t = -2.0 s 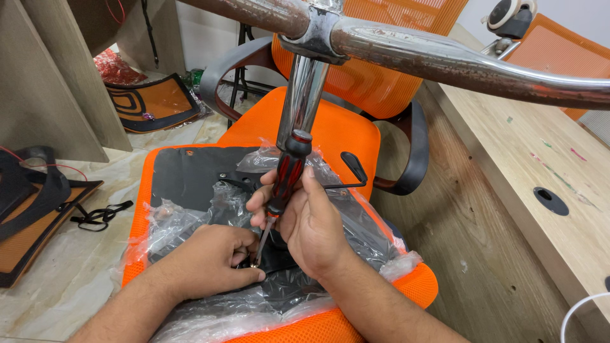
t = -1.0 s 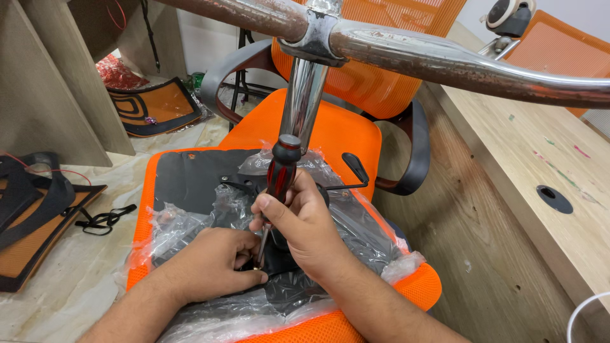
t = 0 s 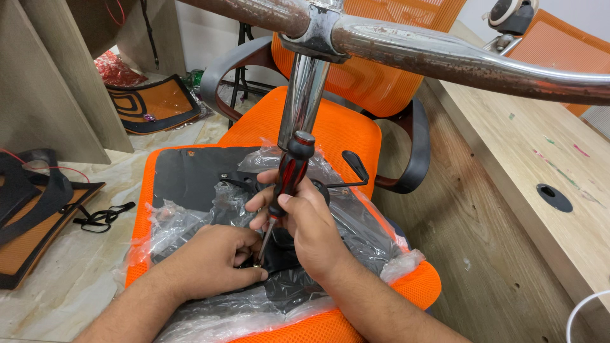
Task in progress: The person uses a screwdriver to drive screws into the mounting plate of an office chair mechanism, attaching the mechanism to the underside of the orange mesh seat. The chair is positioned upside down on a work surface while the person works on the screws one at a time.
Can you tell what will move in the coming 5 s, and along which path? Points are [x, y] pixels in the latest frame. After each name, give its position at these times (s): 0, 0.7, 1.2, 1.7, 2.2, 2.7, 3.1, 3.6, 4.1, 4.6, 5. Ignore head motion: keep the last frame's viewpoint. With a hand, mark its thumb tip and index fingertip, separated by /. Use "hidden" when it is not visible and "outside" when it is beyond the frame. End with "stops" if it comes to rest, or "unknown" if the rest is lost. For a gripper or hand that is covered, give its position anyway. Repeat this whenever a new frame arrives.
red and black screwdriver: [283, 191] [281, 191] [294, 197] [288, 195] [284, 193] [283, 192] [276, 192] [283, 194] [293, 200] [284, 195] [290, 194]
right hand: [286, 198]/[265, 178] [282, 203]/[265, 178] [274, 208]/[277, 171] [277, 211]/[273, 172] [262, 208]/[276, 177] [267, 207]/[272, 178] [257, 214]/[269, 197] [262, 211]/[266, 190] [269, 208]/[280, 190] [275, 212]/[273, 184] [281, 213]/[281, 178]

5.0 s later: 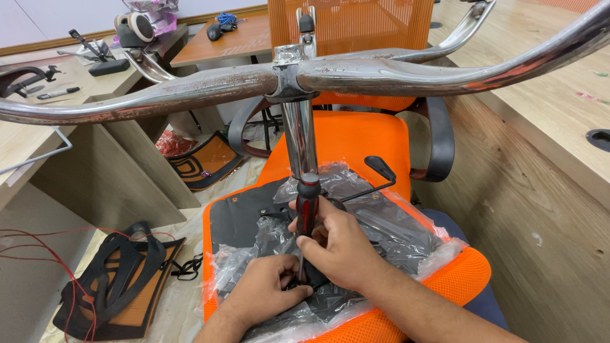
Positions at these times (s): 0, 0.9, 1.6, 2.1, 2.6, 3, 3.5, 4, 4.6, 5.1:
red and black screwdriver: [305, 221] [304, 224] [309, 227] [309, 225] [311, 229] [314, 231] [315, 230] [297, 221] [304, 224] [308, 224]
left hand: [307, 294]/[295, 286] [307, 296]/[297, 288] [303, 299]/[295, 285] [301, 300]/[294, 284] stops
right hand: [301, 241]/[295, 209] [305, 242]/[305, 211] [303, 247]/[301, 215] [296, 246]/[300, 215] [307, 250]/[305, 214] [303, 247]/[304, 216] [308, 247]/[304, 210] [284, 240]/[289, 220] [288, 246]/[298, 223] [285, 241]/[300, 225]

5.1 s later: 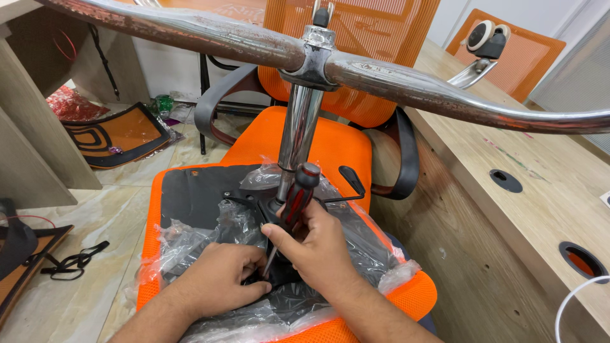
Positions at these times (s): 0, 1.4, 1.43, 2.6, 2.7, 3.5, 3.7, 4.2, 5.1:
red and black screwdriver: [292, 212] [293, 214] [291, 214] [318, 205] [323, 200] [319, 201] [310, 201] [306, 208] [316, 209]
small metal screw: [262, 279] [263, 280] [263, 280] [246, 286] stops
left hand: [265, 291]/[257, 274] [266, 293]/[257, 275] [266, 293]/[258, 275] [245, 302]/[239, 286] [233, 293]/[228, 279] unknown
right hand: [267, 227]/[281, 213] [279, 233]/[275, 208] [276, 232]/[277, 210] [311, 190]/[289, 212] [319, 179]/[294, 206] [312, 188]/[298, 217] [301, 186]/[286, 213] [299, 194]/[284, 214] [309, 193]/[293, 213]

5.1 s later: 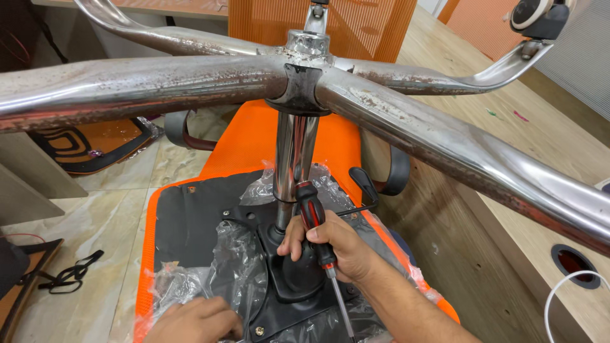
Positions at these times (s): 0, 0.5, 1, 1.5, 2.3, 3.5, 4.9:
red and black screwdriver: [323, 250] [321, 248] [314, 243] [297, 255] [307, 257] [305, 258] [303, 254]
small metal screw: [259, 331] [259, 331] [260, 322] [267, 324] [271, 318] stops
left hand: [229, 341]/[238, 327] [262, 324]/[261, 315] [265, 330]/[258, 313] [270, 332]/[264, 311] [268, 327]/[268, 304] [274, 331]/[271, 306] [268, 328]/[266, 310]
right hand: [314, 234]/[297, 253] [313, 232]/[296, 251] [303, 229]/[300, 241] [271, 265]/[295, 244] [287, 258]/[297, 223] [300, 271]/[303, 215] [289, 267]/[310, 200]

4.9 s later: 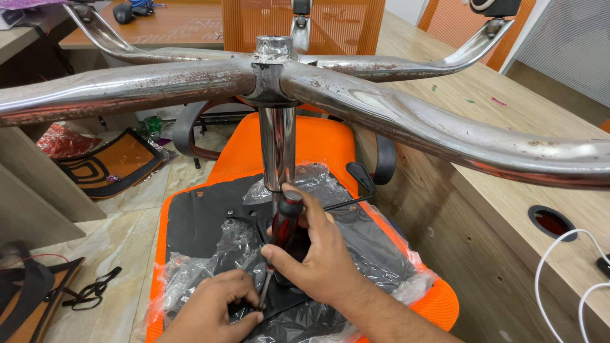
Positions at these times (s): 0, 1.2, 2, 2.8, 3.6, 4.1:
right hand: [267, 253]/[286, 189] [255, 264]/[283, 191] [268, 245]/[282, 218] [270, 241]/[299, 190] [264, 251]/[291, 189] [281, 250]/[291, 183]

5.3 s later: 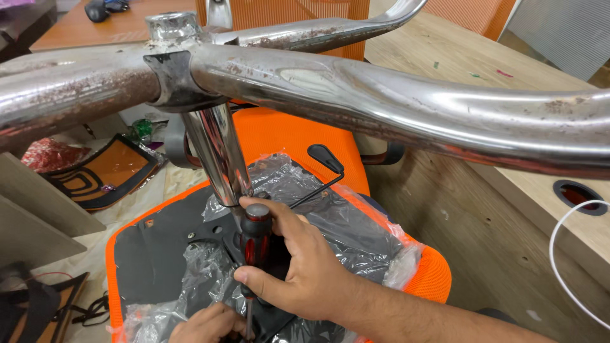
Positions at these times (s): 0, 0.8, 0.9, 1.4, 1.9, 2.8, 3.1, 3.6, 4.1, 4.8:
red and black screwdriver: [254, 259] [258, 274] [257, 261] [256, 258] [255, 253] [261, 257] [261, 257] [257, 260] [263, 260] [251, 266]
small metal screw: hidden outside outside [250, 342] [249, 337] [251, 342] [250, 340] outside stops
left hand: [234, 336]/[239, 330] outside/[256, 342] outside outside/[244, 338] outside/[242, 333] outside/[244, 337] outside/[243, 341] outside/[247, 337] outside/[249, 339] outside/[242, 342]
right hand: [240, 277]/[249, 203] [249, 290]/[244, 210] [255, 265]/[257, 198] [248, 261]/[247, 205] [246, 266]/[258, 190] [260, 251]/[260, 192] [262, 250]/[265, 199] [260, 256]/[258, 195] [264, 252]/[264, 191] [254, 263]/[248, 211]

